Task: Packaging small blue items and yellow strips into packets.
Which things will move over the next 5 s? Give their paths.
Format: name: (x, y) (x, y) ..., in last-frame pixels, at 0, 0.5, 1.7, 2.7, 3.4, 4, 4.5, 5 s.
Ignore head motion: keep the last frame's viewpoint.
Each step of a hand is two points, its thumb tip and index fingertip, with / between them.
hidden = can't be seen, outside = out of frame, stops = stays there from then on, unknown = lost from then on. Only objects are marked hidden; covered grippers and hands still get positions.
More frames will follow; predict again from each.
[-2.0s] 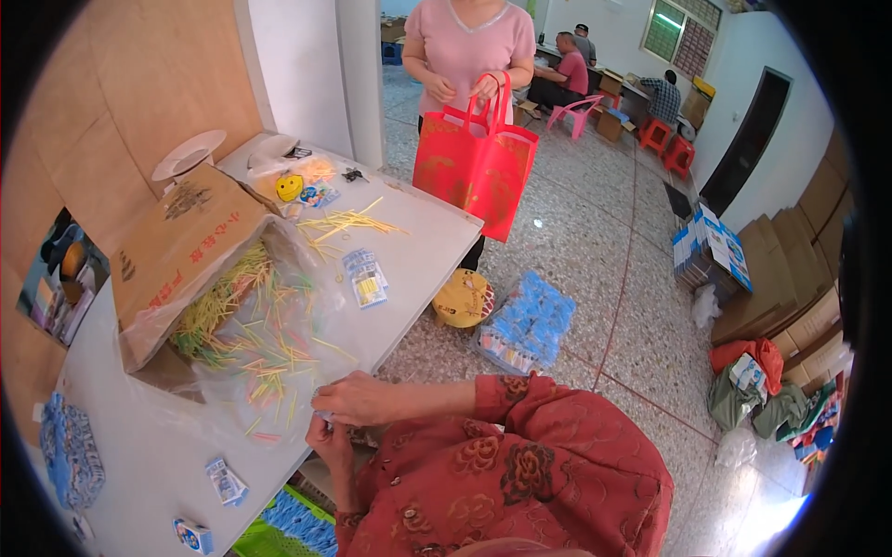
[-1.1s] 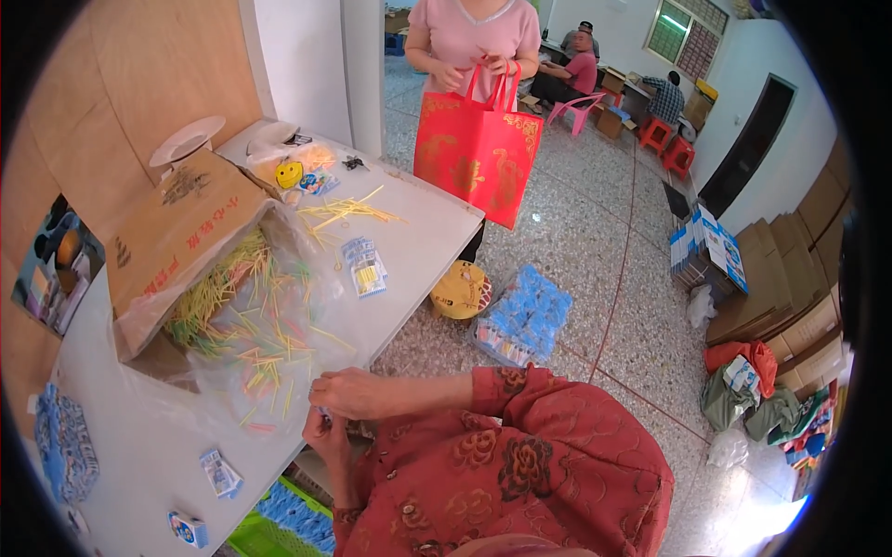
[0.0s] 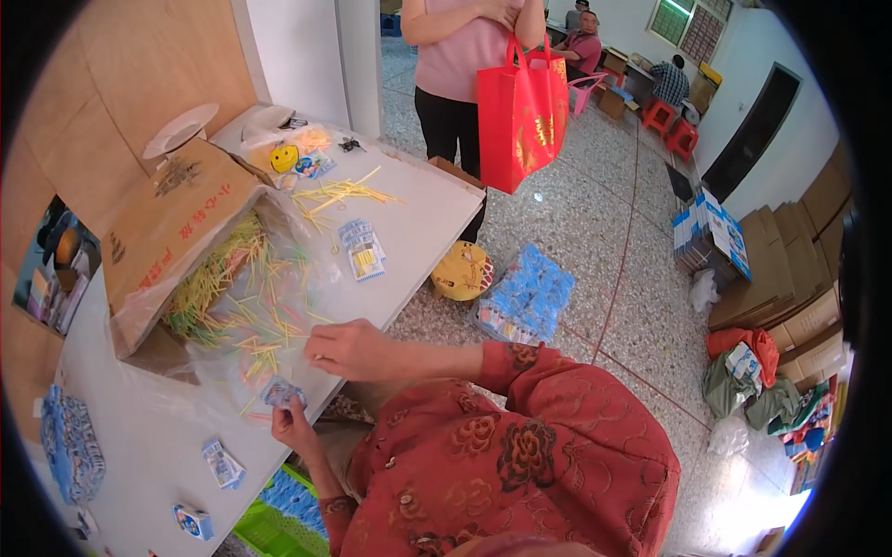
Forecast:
small blue printed packet: (284, 395) (266, 394) (270, 396) (271, 398) (275, 401) (271, 399) (280, 395) (274, 399)
left hand: (292, 398)/(291, 393) (274, 402)/(277, 404) (281, 400)/(286, 412) (278, 405)/(283, 415) (280, 406)/(284, 415) stops
right hand: (318, 367)/(319, 358) (383, 311)/(382, 302) (627, 277)/(634, 278) (569, 286)/(584, 278) (576, 284)/(588, 277) outside (659, 107)/(663, 104) (632, 183)/(649, 177)

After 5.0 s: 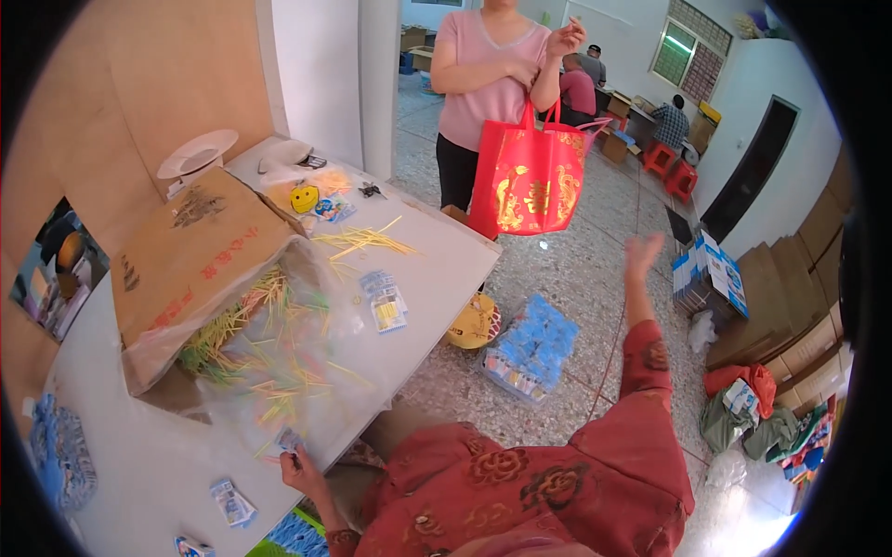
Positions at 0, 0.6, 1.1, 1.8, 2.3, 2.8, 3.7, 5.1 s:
right hand: (645, 237)/(661, 231) (420, 295)/(429, 265) (420, 302)/(429, 274) stops

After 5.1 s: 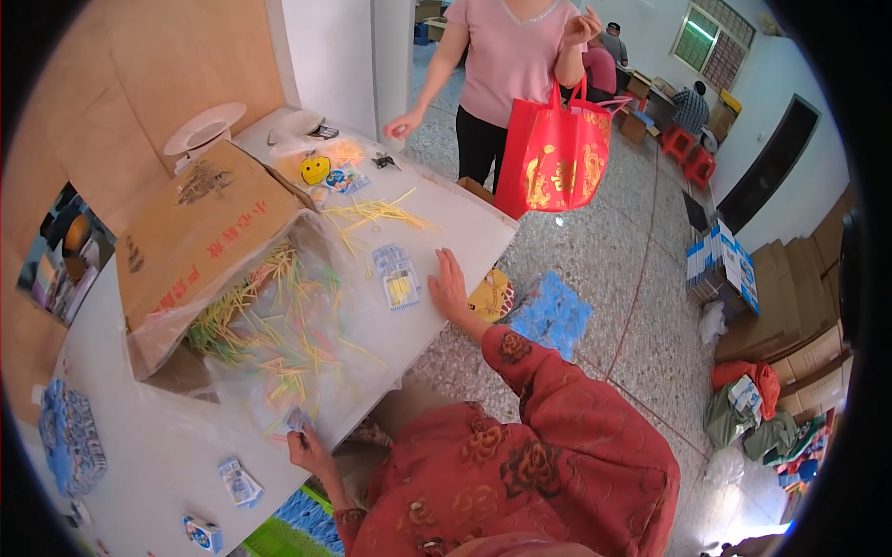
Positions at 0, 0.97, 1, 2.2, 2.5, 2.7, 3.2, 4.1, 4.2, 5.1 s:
small blue printed packet: (297, 419) (276, 427) (276, 427) (279, 425) (279, 426) (278, 425) (281, 424) (289, 419) stops
left hand: (303, 426)/(305, 435) (285, 433)/(286, 431) (285, 434)/(286, 432) (287, 429)/(285, 430) (287, 432)/(287, 433) (287, 431)/(287, 432) (288, 430)/(289, 432) (297, 425)/(300, 434) stops

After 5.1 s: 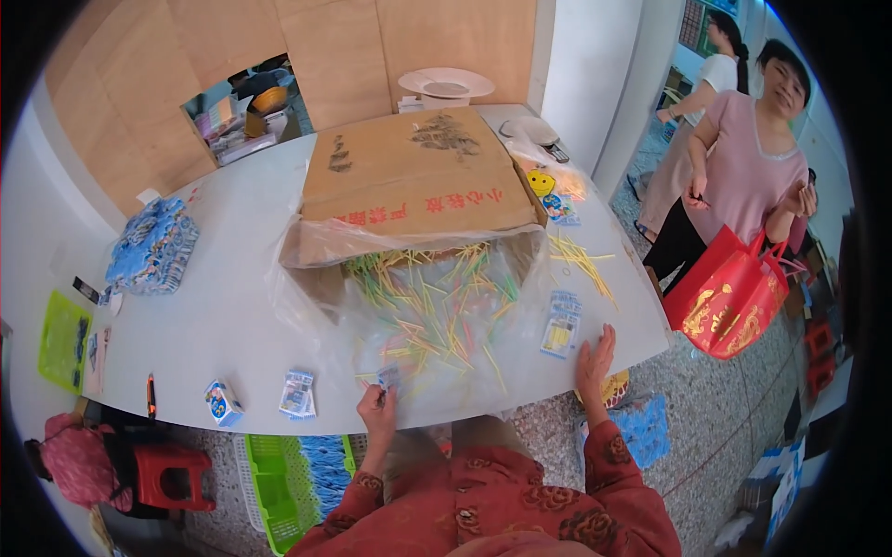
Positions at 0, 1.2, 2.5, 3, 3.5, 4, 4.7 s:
left hand: (391, 389)/(383, 400) (387, 389)/(382, 398) (385, 389)/(377, 400) (380, 387)/(378, 389) (377, 386)/(376, 383) (375, 386)/(374, 386) (384, 383)/(377, 397)
right hand: (587, 346)/(606, 326) (585, 344)/(605, 325) (584, 346)/(606, 326) (576, 345)/(599, 326) (578, 346)/(601, 328) (582, 342)/(605, 323) (578, 196)/(577, 174)

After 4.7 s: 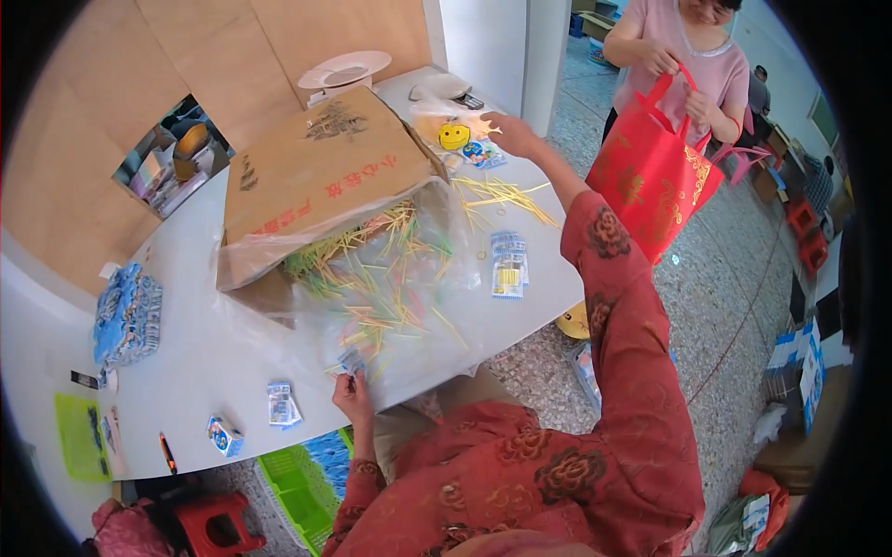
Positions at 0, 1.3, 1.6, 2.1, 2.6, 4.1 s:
right hand: (488, 136)/(481, 115) (459, 114)/(458, 99) (462, 127)/(459, 115) (557, 206)/(554, 183) (568, 257)/(574, 235) (568, 258)/(575, 238)

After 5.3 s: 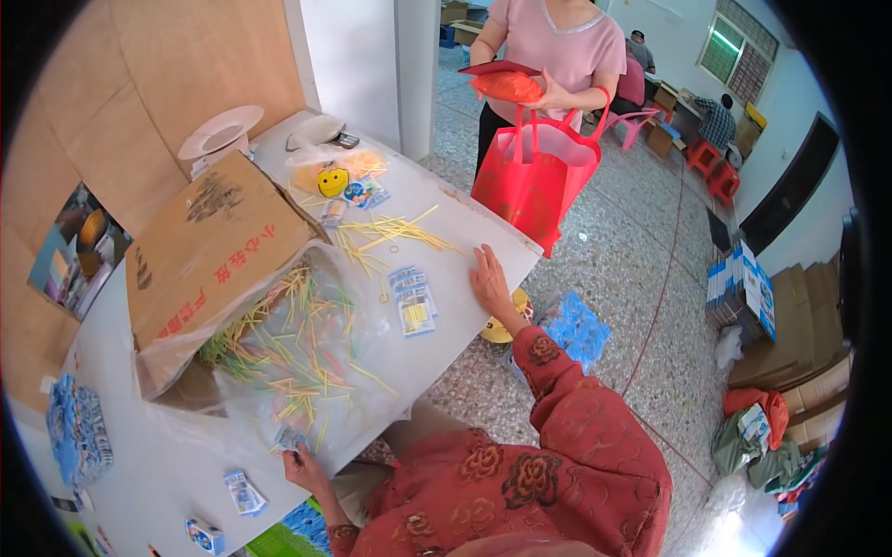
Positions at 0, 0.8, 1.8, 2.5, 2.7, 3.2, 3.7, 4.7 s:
right hand: (472, 273)/(477, 250) (473, 271)/(478, 249) (655, 154)/(630, 124) (541, 158)/(545, 129) (464, 148)/(465, 110) (439, 86)/(437, 47) (404, 231)/(392, 193) (429, 241)/(425, 212)

